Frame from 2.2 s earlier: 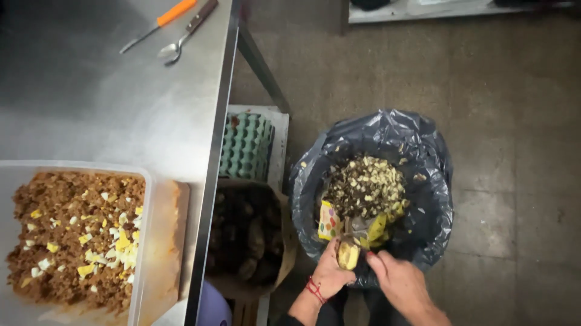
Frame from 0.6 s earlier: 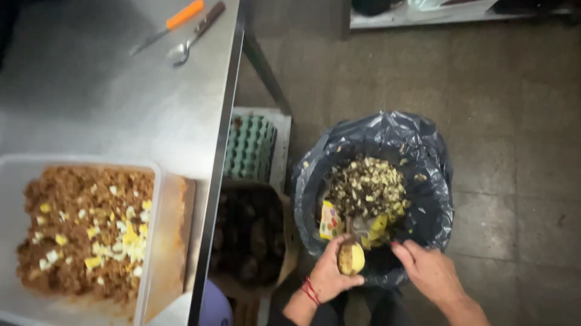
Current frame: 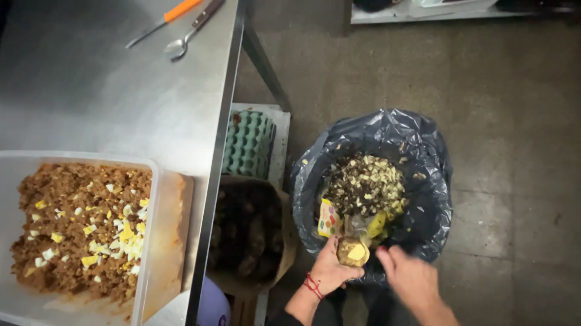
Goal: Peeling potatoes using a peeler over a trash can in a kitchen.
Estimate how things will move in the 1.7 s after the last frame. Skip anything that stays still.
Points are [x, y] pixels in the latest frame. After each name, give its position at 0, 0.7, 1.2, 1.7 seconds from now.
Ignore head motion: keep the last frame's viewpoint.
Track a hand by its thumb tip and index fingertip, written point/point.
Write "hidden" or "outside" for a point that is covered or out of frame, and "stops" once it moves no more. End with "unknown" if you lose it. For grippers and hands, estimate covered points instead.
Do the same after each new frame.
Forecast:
red-handled peeler: [379, 248] [364, 253] [375, 254] [370, 258]
left hand: [365, 272]/[353, 240] [360, 261]/[343, 238] [348, 256]/[334, 239] [356, 262]/[333, 237]
right hand: [384, 255]/[397, 259] [368, 256]/[377, 261] [372, 255]/[380, 263] [372, 259]/[378, 264]

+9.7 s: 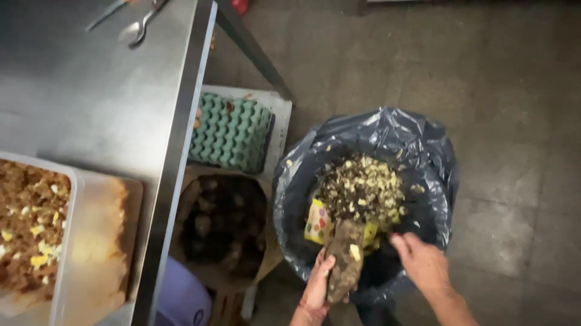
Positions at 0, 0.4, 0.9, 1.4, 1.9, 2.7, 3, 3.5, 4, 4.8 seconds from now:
large long potato: [345, 260] [348, 264] [345, 269] [341, 272] [348, 277] [340, 271] [341, 273] [339, 271] [336, 272] [337, 259]
red-handled peeler: [391, 235] [389, 240] [373, 267] [379, 245] [387, 245] [366, 283] [381, 246] [362, 279] [360, 264] [351, 270]
left hand: [331, 254]/[335, 241] [334, 258]/[343, 245] [323, 258]/[346, 252] [319, 265]/[348, 269] [324, 273]/[359, 284] [320, 272]/[332, 250] [324, 272]/[332, 248] [329, 273]/[329, 254] [346, 299]/[327, 259] [351, 291]/[320, 256]
right hand: [388, 244]/[399, 250] [387, 250]/[400, 256] [379, 261]/[388, 265] [379, 254]/[390, 260] [384, 252]/[392, 259] [373, 281]/[382, 281] [379, 258]/[393, 264] [367, 278]/[381, 281] [363, 265]/[377, 267] [350, 272]/[365, 277]

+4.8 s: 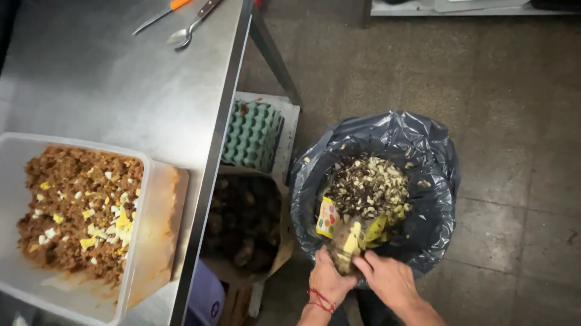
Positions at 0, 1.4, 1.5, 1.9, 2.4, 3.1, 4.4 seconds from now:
large long potato: [347, 245] [349, 253] [351, 253] [351, 256] [341, 262] [336, 268] [338, 271]
red-handled peeler: [359, 255] [369, 242] [384, 229] [384, 230] [371, 252] [370, 261] [377, 259]
left hand: [360, 273]/[330, 243] [361, 282]/[331, 246] [361, 284]/[330, 246] [361, 286]/[339, 249] [348, 281]/[340, 257] [338, 286]/[341, 262] [345, 298]/[323, 261]
right hand: [358, 257]/[371, 262] [375, 242]/[388, 248] [381, 238]/[393, 246] [383, 242]/[397, 249] [375, 257]/[388, 261] [379, 258]/[390, 262] [388, 261]/[383, 260]

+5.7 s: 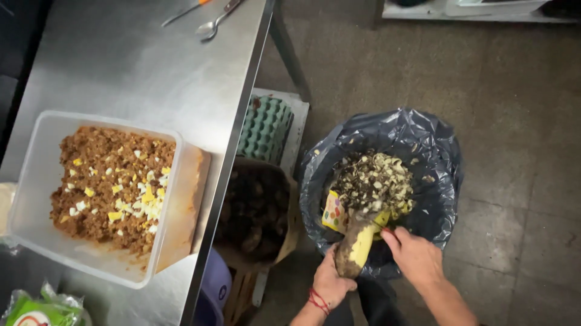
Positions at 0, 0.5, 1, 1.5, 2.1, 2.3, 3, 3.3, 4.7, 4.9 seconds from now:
large long potato: [355, 247] [353, 244] [354, 251] [349, 253] [359, 263] [362, 267] [350, 273] [342, 264] [343, 253] [339, 254]
red-handled peeler: [384, 229] [364, 260] [377, 235] [379, 240] [389, 244] [387, 243] [386, 247] [374, 245] [364, 251] [371, 237]
left hand: [356, 282]/[340, 240] [352, 281]/[337, 242] [337, 283]/[334, 245] [338, 279]/[330, 246] [360, 298]/[339, 250] [369, 306]/[353, 252] [353, 296]/[336, 252] [351, 295]/[331, 250] [352, 281]/[335, 248] [347, 281]/[333, 256]
right hand: [379, 240]/[393, 244] [370, 257]/[383, 262] [379, 242]/[392, 251] [382, 243]/[387, 249] [391, 233]/[379, 253] [394, 232]/[381, 248] [390, 246]/[393, 249] [381, 250]/[383, 253] [367, 255]/[379, 259] [373, 243]/[384, 248]

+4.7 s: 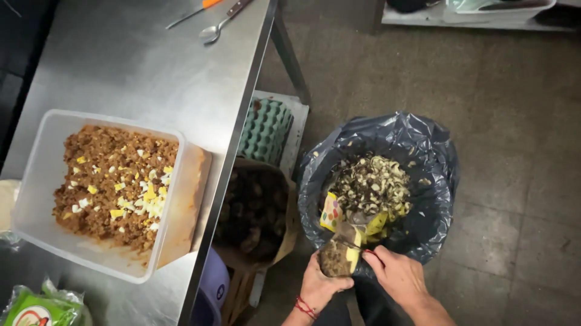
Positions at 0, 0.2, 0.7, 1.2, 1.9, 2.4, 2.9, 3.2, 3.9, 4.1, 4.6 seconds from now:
large long potato: [341, 254] [338, 254] [344, 258] [345, 256] [348, 264] [349, 249] [346, 245] [346, 245] [342, 243] [348, 250] [345, 244]
red-handled peeler: [363, 251] [370, 238] [372, 246] [370, 247] [386, 242] [358, 267] [358, 247] [352, 254] [361, 258] [381, 235] [371, 252]
left hand: [351, 281]/[334, 249] [346, 281]/[332, 256] [352, 287]/[337, 252] [349, 285]/[319, 244] [344, 284]/[324, 245] [352, 275]/[324, 240] [340, 275]/[321, 238] [338, 275]/[320, 238] [345, 274]/[318, 239] [350, 279]/[320, 242] [353, 277]/[323, 243]
right hand: [366, 256]/[377, 259] [372, 243]/[383, 248] [376, 246]/[385, 253] [378, 245]/[383, 251] [385, 244]/[390, 248] [364, 269]/[374, 273] [365, 249]/[374, 256] [360, 248]/[369, 258] [369, 257]/[378, 263] [377, 246]/[388, 253] [377, 256]/[387, 260]

